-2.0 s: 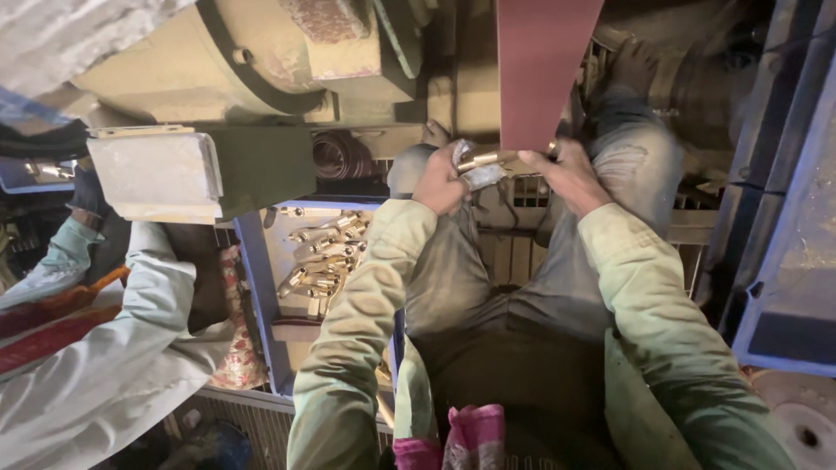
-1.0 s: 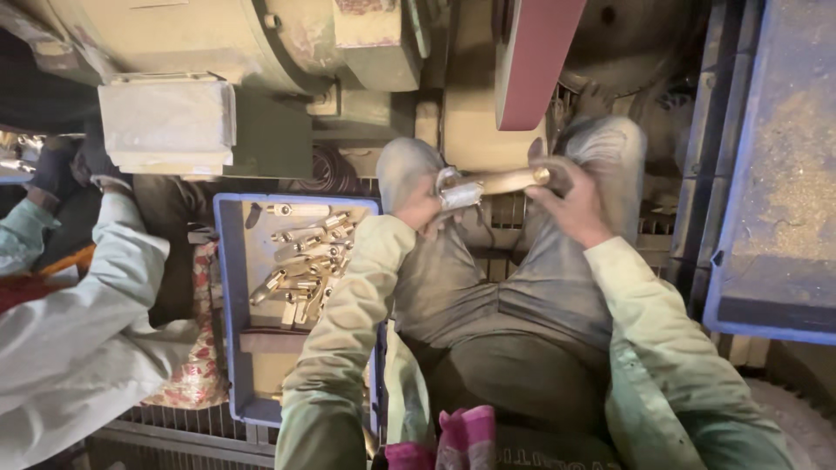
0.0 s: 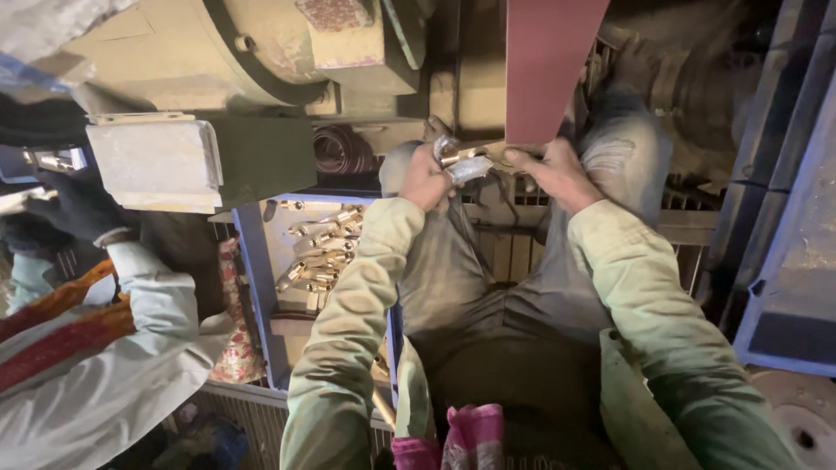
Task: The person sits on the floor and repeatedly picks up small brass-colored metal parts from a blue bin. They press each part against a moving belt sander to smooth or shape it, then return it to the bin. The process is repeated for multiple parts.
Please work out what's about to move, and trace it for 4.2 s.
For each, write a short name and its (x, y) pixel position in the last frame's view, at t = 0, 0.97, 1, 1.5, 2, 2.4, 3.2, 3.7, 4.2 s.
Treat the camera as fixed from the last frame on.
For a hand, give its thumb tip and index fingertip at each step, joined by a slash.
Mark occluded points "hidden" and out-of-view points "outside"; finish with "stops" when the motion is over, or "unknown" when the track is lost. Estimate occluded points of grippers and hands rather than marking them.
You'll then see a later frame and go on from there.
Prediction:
brass lever handle: (489, 153) (493, 147) (494, 143) (364, 181) (305, 235) stops
brass lever handle: hidden hidden hidden hidden hidden outside (515, 248) (525, 177) (531, 167)
left hand: (453, 175)/(458, 161) (456, 171)/(460, 159) (456, 171)/(459, 159) (345, 226)/(356, 219) (360, 253)/(371, 260) (383, 207)/(404, 196) (479, 255)/(486, 233) (485, 201)/(496, 194) (504, 178)/(508, 174)
right hand: (509, 155)/(505, 148) (505, 156)/(503, 147) (505, 156)/(502, 147) (773, 117)/(788, 110) outside outside (550, 275)/(534, 255) (558, 187)/(556, 177) (545, 172)/(547, 156)

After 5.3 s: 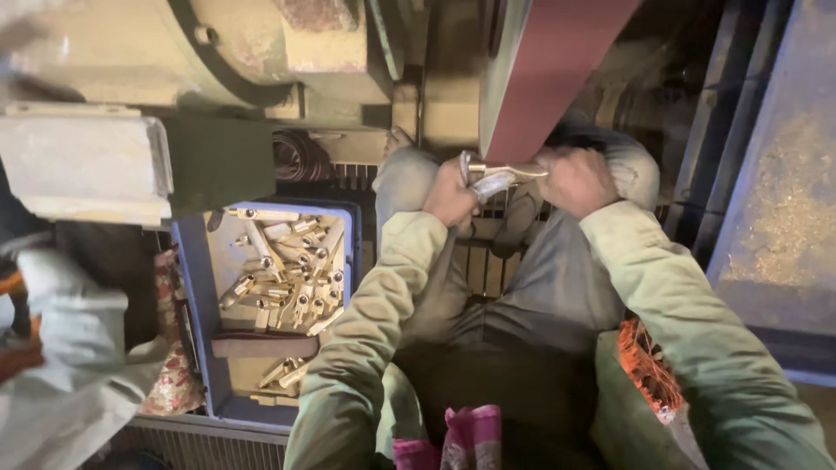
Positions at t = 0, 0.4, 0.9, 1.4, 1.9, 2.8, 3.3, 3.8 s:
brass lever handle: (512, 171) (517, 168) (517, 193) (537, 166) (534, 163) (529, 231) (535, 175) (534, 162)
left hand: (481, 190)/(491, 172) (484, 178)/(488, 176) (478, 194)/(481, 172) (495, 175)/(498, 165) (494, 172)/(490, 163) (502, 244)/(495, 205) (488, 188)/(495, 178) (501, 172)/(496, 161)
right hand: (540, 172)/(538, 157) (525, 174)/(527, 152) (537, 214)/(537, 192) (545, 181)/(544, 185) (537, 168)/(537, 161) (561, 251)/(562, 224) (544, 202)/(550, 196) (536, 175)/(535, 166)

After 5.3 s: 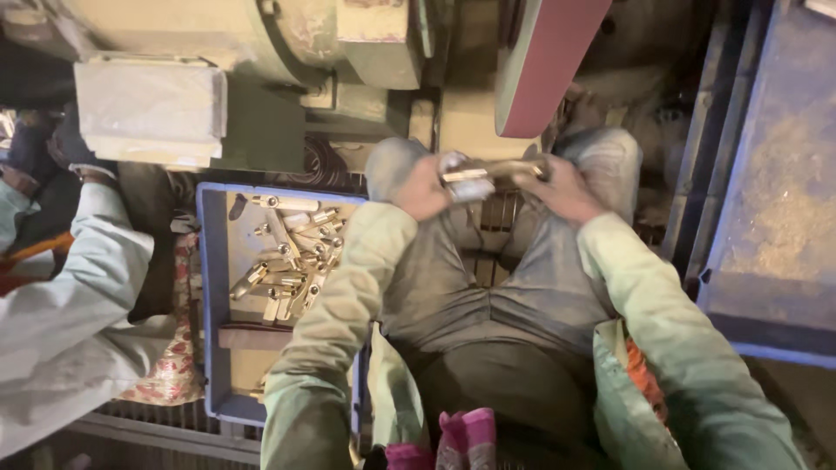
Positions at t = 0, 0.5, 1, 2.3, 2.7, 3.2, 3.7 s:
brass lever handle: (496, 171) (485, 145) (500, 144) (482, 152) (480, 141) (494, 142) (483, 138)
left hand: (476, 188)/(471, 167) (450, 165)/(458, 148) (467, 159)/(474, 141) (446, 173)/(452, 151) (445, 166)/(449, 145) (469, 155)/(474, 134) (450, 152)/(453, 126)
right hand: (515, 178)/(518, 164) (497, 149)/(491, 144) (512, 140)/(509, 138) (496, 160)/(493, 156) (495, 145)/(490, 143) (507, 140)/(503, 137) (495, 139)/(490, 138)

